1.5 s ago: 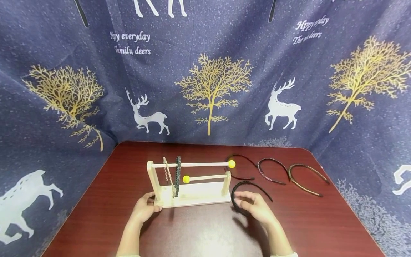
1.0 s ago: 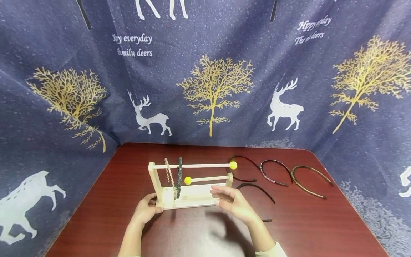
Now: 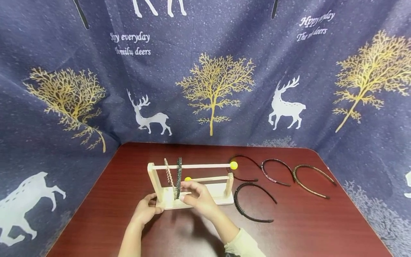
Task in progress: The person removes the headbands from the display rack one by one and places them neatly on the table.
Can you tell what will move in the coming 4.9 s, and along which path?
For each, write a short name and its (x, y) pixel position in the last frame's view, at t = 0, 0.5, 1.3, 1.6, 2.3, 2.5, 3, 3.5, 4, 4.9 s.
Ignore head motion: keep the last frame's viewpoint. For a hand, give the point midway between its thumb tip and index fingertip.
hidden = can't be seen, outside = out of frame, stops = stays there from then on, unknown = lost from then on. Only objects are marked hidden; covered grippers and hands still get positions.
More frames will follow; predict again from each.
dark rhinestone headband: (179, 176) (179, 177) (182, 162) (184, 161) (222, 152) (229, 151) (248, 152) (273, 160) (300, 181) (288, 191)
right hand: (180, 192) (181, 196) (185, 185) (188, 185) (220, 176) (228, 174) (251, 175) (272, 180) (293, 196) (296, 205)

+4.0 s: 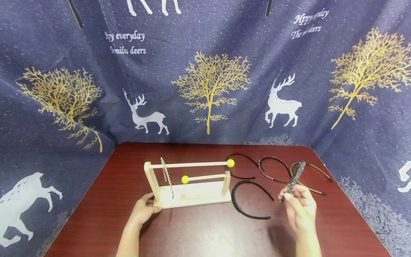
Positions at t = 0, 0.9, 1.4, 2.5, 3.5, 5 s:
dark rhinestone headband: (295, 178) (284, 188) (290, 192) (292, 198) (288, 197) (289, 199)
right hand: (289, 192) (292, 202) (292, 206) (285, 212) (279, 210) (229, 191)

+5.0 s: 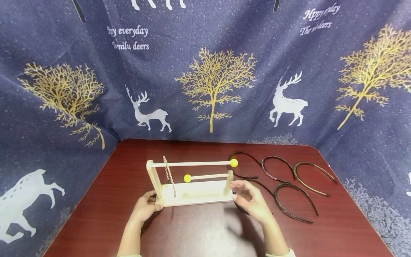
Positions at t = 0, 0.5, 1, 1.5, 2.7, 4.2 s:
pale pink beaded headband: (169, 173) (169, 173) (169, 173) (172, 178) (205, 145) (291, 161)
right hand: (232, 192) (204, 194) (184, 194) (178, 194) (210, 170) (283, 180)

